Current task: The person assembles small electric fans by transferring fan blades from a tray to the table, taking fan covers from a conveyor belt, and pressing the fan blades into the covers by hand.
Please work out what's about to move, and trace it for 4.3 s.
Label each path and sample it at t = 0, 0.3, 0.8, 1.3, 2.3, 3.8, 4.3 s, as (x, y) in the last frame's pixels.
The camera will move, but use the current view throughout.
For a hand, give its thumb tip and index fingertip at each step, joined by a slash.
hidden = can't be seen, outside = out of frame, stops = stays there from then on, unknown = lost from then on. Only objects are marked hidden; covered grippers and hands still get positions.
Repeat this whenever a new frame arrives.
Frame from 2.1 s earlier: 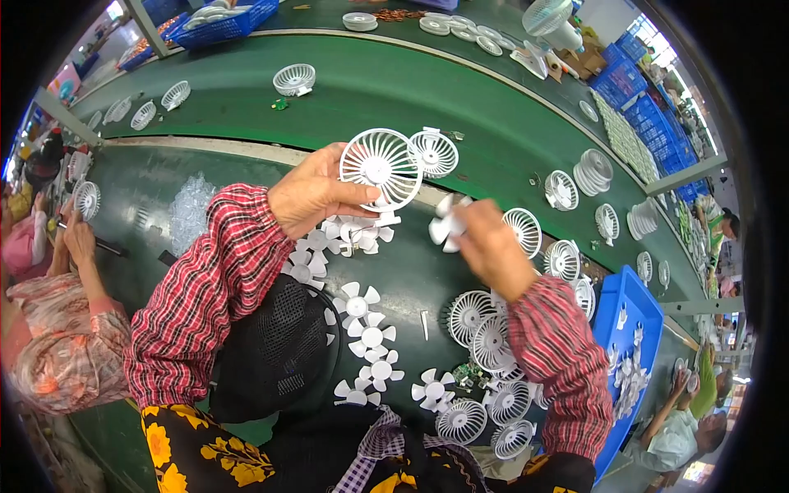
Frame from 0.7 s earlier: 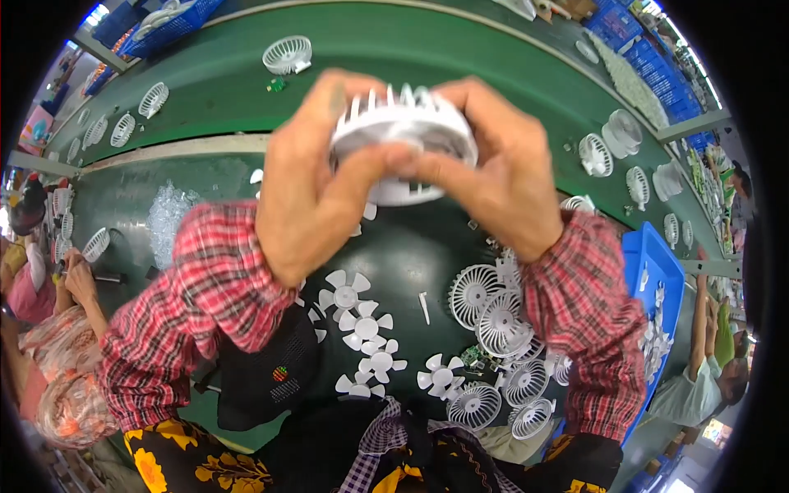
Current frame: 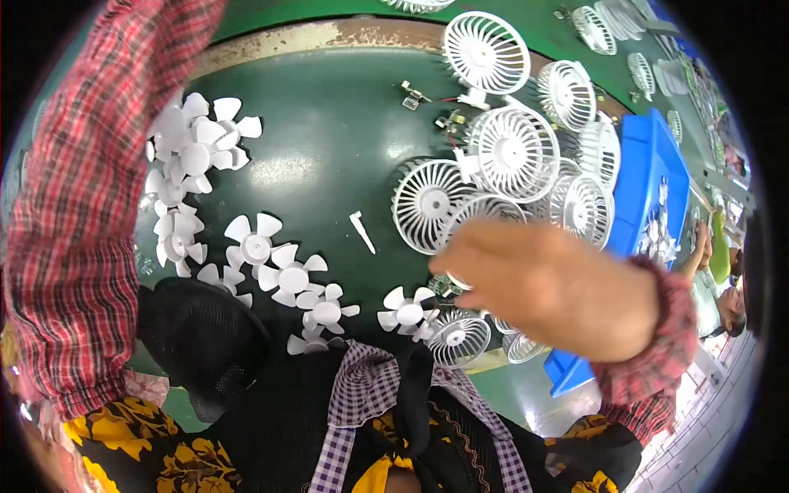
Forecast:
white fan cover: hidden outside outside outside (140, 52) (175, 64) (169, 53)
white fan blade: (408, 312) (391, 312) (344, 307) (338, 126) (306, 154) (198, 58) (199, 52)
right hand: (470, 292)/(452, 260) (426, 322)/(415, 297) (418, 313)/(404, 297) (363, 203)/(361, 188) (363, 107)/(345, 90) (180, 88)/outside (161, 75)/outside

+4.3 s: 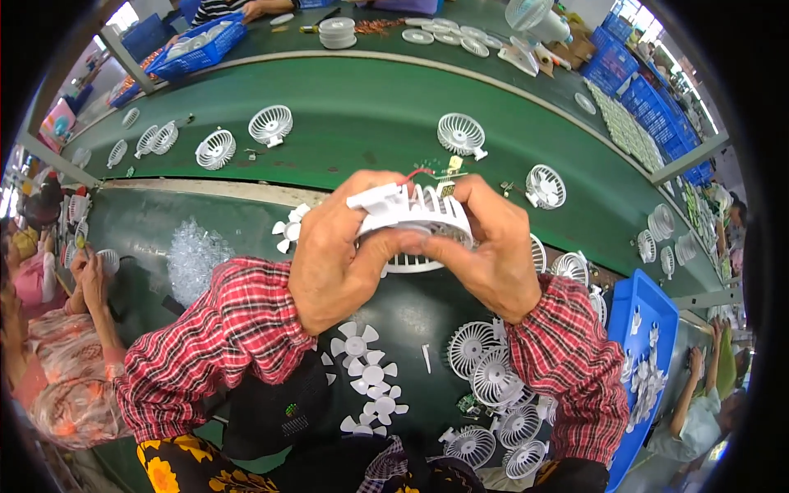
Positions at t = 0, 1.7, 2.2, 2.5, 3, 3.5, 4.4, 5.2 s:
white fan cover: (415, 228) hidden (582, 208) stops
white fan cover: (461, 133) hidden (378, 196) (408, 229) (399, 229) (450, 194) (500, 170) (500, 170)
white fan cover: (270, 123) (270, 123) (270, 123) (270, 123) (270, 123) (359, 130) (416, 141) (351, 119)
white fan blade: (415, 229) hidden hidden (433, 173) (433, 173) hidden hidden hidden
white fan blade: (364, 426) (374, 387) (405, 316) (413, 231) (400, 219) (451, 179) (501, 171) (501, 171)
white fan blade: (372, 373) (372, 373) (372, 373) (372, 373) (372, 373) (372, 373) (372, 373) (359, 355)
left hand: (405, 227)/(408, 190) (415, 101)/(419, 88) (366, 172)/(388, 182) (388, 184)/(419, 215) (411, 227)/(405, 205) (459, 194)/(451, 150) (416, 141)/(393, 114) (353, 131)/(360, 125)
right hand: (411, 238)/(435, 201) (397, 403)/(382, 385) (419, 339)/(413, 304) (429, 254)/(434, 220) (404, 254)/(406, 218) (436, 216)/(452, 177) (578, 185)/(587, 170) (377, 367)/(356, 345)

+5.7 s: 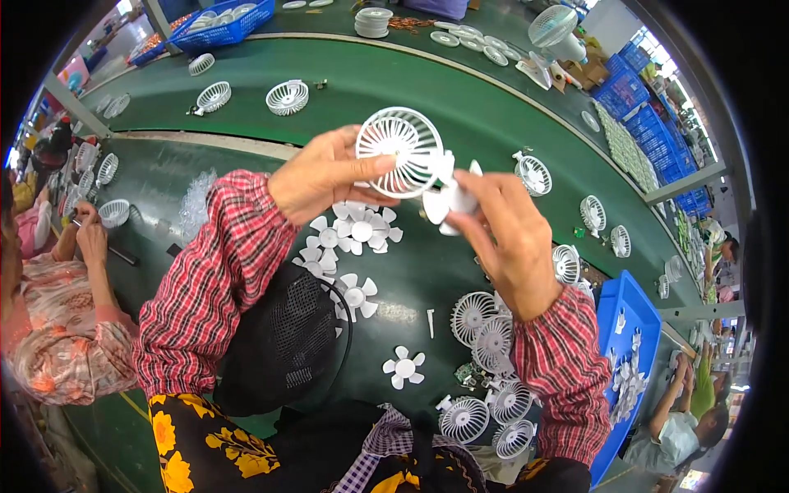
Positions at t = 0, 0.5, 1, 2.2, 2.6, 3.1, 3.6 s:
white fan cover: (399, 152) (426, 191) (447, 177) (529, 186) stops
white fan cover: (314, 118) (314, 118) hidden (437, 153) (427, 96) (352, 127) (377, 176)
white fan blade: (452, 198) (426, 179) (448, 170) (529, 187) stops
white fan blade: (354, 297) (354, 297) (354, 297) (354, 297) (360, 297) (408, 274) (431, 190)
left hand: (396, 159)/(403, 144) (435, 191)/(429, 167) (452, 176)/(456, 147) (435, 147)/(436, 122) (413, 110)/(426, 91) (349, 115)/(367, 121) (371, 129)/(396, 167)
right hand: (458, 221)/(462, 181) (437, 209)/(437, 173) (451, 191)/(458, 139) (429, 273)/(427, 255) (390, 294)/(388, 281) (428, 287)/(412, 270) (443, 213)/(444, 176)

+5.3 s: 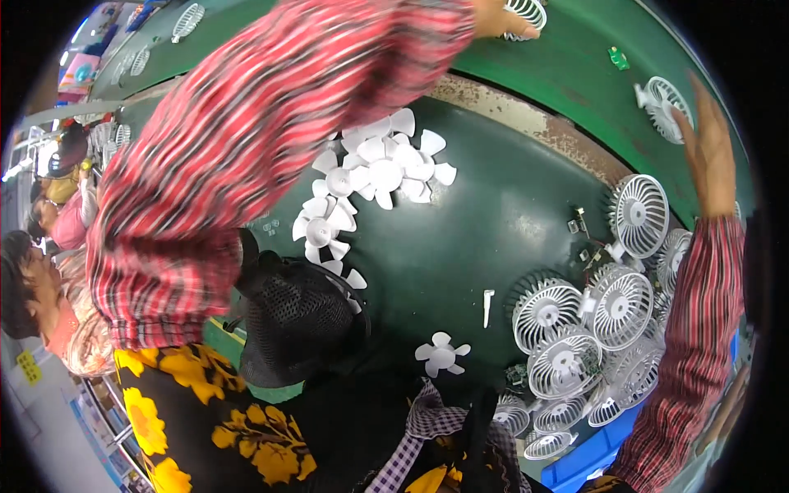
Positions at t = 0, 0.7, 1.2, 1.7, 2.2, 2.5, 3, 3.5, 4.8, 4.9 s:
white fan cover: (524, 15) (534, 7) (516, 33) (590, 76) (364, 12) (396, 110) (448, 162) (540, 88) (699, 137) (699, 137)
white fan cover: (147, 69) (147, 69) (147, 69) (147, 69) (147, 69) (147, 69) (147, 69) hidden outside outside
white fan blade: (339, 281) (383, 276) (422, 246) (460, 217) (456, 232) (563, 140) (450, 125) (549, 81) hidden hidden
left hand: (528, 39)/(483, 0) (272, 306)/(286, 280) (507, 23)/outside (564, 64)/(532, 49) (376, 14)/(421, 18) (405, 149)/(438, 83) (484, 168)/(491, 84) (573, 111)/outside outside outside

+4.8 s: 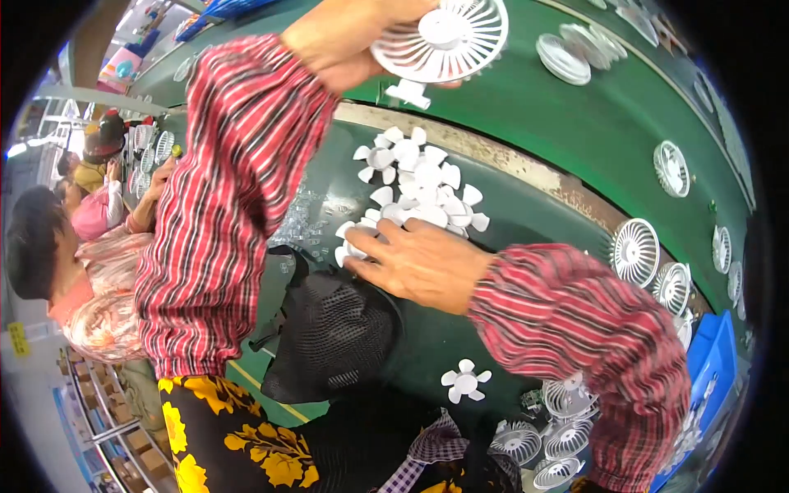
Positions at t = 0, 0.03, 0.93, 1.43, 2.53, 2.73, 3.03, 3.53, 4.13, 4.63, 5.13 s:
white fan cover: (440, 31) (429, 33) (452, 71) (478, 150) (529, 181) (544, 186) (585, 137) (650, 146) stops
white fan cover: (419, 14) (419, 14) (419, 14) (419, 14) (419, 14) (419, 14) (419, 14) (419, 14) (476, 24) hidden hidden
white fan blade: (361, 244) (362, 244) (466, 306) (550, 231) (504, 165) (514, 176) (578, 135) (644, 153) stops
white fan blade: hidden hidden (349, 261) (349, 261) (349, 261) (349, 261) (349, 261) (349, 261) (379, 221) (486, 91) (641, 216)
left hand: outside/(464, 21) outside/(451, 22) (455, 70)/(471, 81) (472, 139)/(493, 131) (552, 194)/(535, 138) (560, 194)/(555, 142) (594, 132)/(575, 104) (397, 31)/(372, 22) (494, 60)/(468, 22) (400, 11)/(413, 6) (522, 179)/(544, 102)
right hand: (400, 272)/(377, 254) (390, 268)/(362, 249) (509, 300)/(500, 268) (556, 269)/(573, 223) (530, 209)/(557, 157) (545, 207)/(578, 170) (579, 144)/(585, 119) (500, 164)/(471, 135) (372, 272)/(370, 255) (534, 141)/(526, 79) (578, 172)/(586, 106)

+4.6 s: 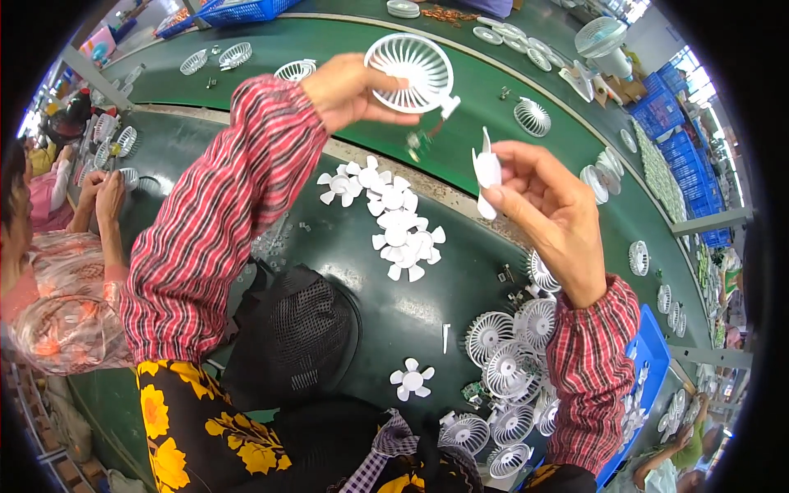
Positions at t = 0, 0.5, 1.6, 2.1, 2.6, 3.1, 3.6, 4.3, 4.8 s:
white fan cover: (408, 73) (591, 258) (660, 238) (555, 173) (539, 121) (519, 128) stops
white fan cover: (293, 73) (293, 73) (293, 73) (293, 73) (293, 73) (385, 93) (411, 92) (373, 274) (387, 317)
white fan blade: (487, 174) (539, 219) (613, 218) (560, 169) (527, 121) (518, 130) stops
left hand: (410, 79)/(416, 73) (484, 217)/(500, 169) (508, 189)/(506, 155) (514, 175)/(512, 152) (494, 105)/(479, 108) (371, 94)/(352, 74) (400, 95)/(385, 96) (365, 273)/(373, 245) (364, 292)/(384, 282)
right hand: (490, 194)/(492, 153) (516, 215)/(527, 176) (505, 205)/(530, 153) (509, 190)/(521, 175) (587, 214)/(590, 210) (564, 231)/(569, 213) (463, 237)/(466, 179) (431, 279)/(453, 211) (441, 257)/(444, 194)

